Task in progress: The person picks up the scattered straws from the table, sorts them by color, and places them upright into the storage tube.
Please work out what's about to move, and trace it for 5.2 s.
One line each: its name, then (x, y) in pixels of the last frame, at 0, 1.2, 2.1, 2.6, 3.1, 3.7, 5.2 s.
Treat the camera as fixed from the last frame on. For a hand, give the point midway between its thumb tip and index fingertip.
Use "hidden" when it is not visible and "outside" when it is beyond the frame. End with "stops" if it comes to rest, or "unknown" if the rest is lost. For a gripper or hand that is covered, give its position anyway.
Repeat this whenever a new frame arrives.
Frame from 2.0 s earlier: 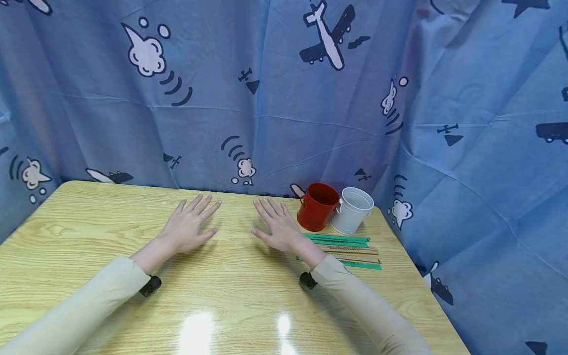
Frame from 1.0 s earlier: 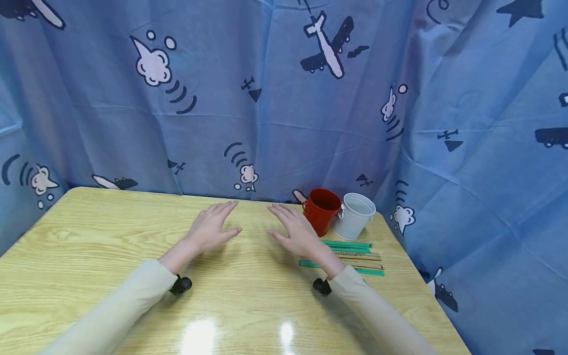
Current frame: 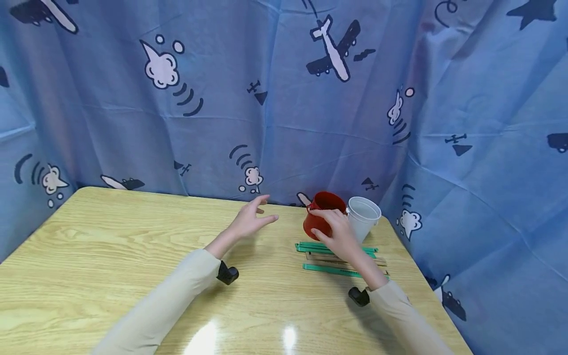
green wrapped straw: (344, 272) (344, 272) (343, 272) (344, 272) (346, 269) (352, 257) (360, 195)
left hand: (284, 204) (318, 211) (326, 213) stops
right hand: (321, 221) (339, 249) (339, 271) (338, 270) (342, 266) (351, 251) (375, 186)

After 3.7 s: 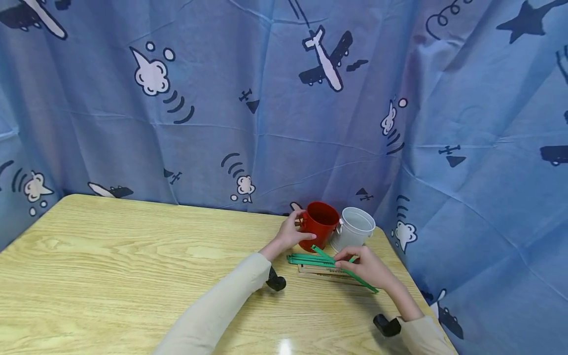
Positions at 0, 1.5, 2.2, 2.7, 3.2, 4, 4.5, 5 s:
green wrapped straw: (344, 269) (353, 205) (353, 195) (341, 206) (337, 215) (327, 207) stops
right hand: (344, 263) (368, 195) (372, 187) (357, 201) (353, 209) (351, 223) (346, 237) (341, 249)

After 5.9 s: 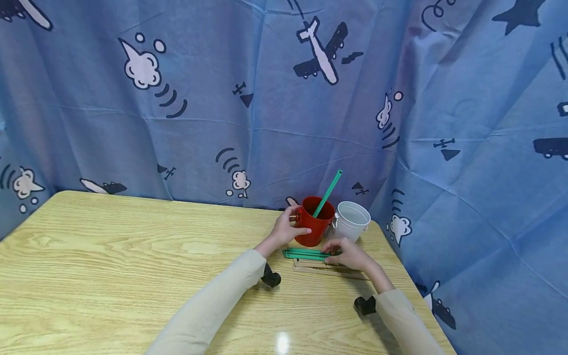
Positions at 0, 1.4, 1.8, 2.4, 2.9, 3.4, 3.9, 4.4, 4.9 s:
green wrapped straw: (325, 258) (327, 262) (326, 263) (330, 260) (337, 248) (340, 220) (345, 194) (349, 183) (338, 193)
right hand: (332, 256) (334, 261) (336, 261) (338, 260) (346, 249) (349, 220) (354, 194) (357, 184) (348, 192)

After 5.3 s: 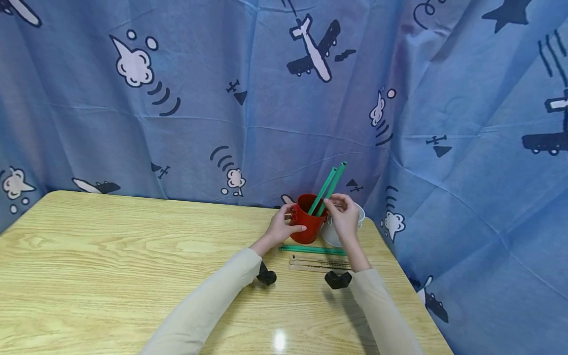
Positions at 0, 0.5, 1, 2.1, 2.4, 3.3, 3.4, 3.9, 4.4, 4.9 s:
right hand: (337, 197) (338, 200) (334, 208) (322, 250) (323, 251) stops

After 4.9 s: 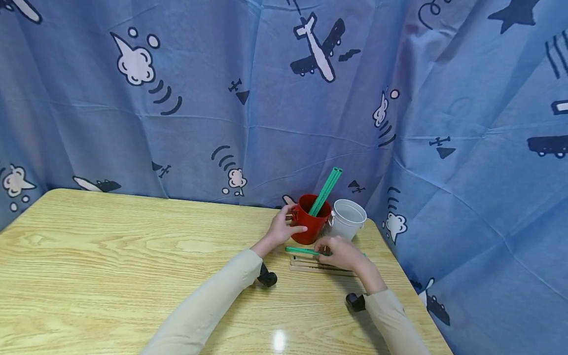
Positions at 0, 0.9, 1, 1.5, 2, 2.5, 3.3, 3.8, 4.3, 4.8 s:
green wrapped straw: (325, 255) (332, 230) (333, 224) (344, 203) (347, 188) (333, 196) (325, 200) stops
right hand: (327, 255) (339, 231) (341, 224) (353, 201) (358, 187) (345, 194) (338, 202) (329, 217) (325, 238) (328, 249)

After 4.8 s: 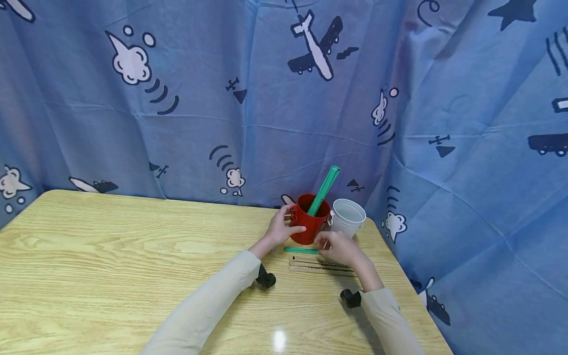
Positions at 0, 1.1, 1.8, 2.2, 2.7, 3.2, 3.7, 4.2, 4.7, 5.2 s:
green wrapped straw: (324, 252) (326, 255) (331, 252) (328, 242) (325, 227) (331, 212) (338, 197) (333, 195) (334, 196) (329, 198)
right hand: (327, 249) (325, 254) (332, 251) (331, 240) (332, 227) (340, 210) (349, 197) (343, 195) (347, 193) (341, 197)

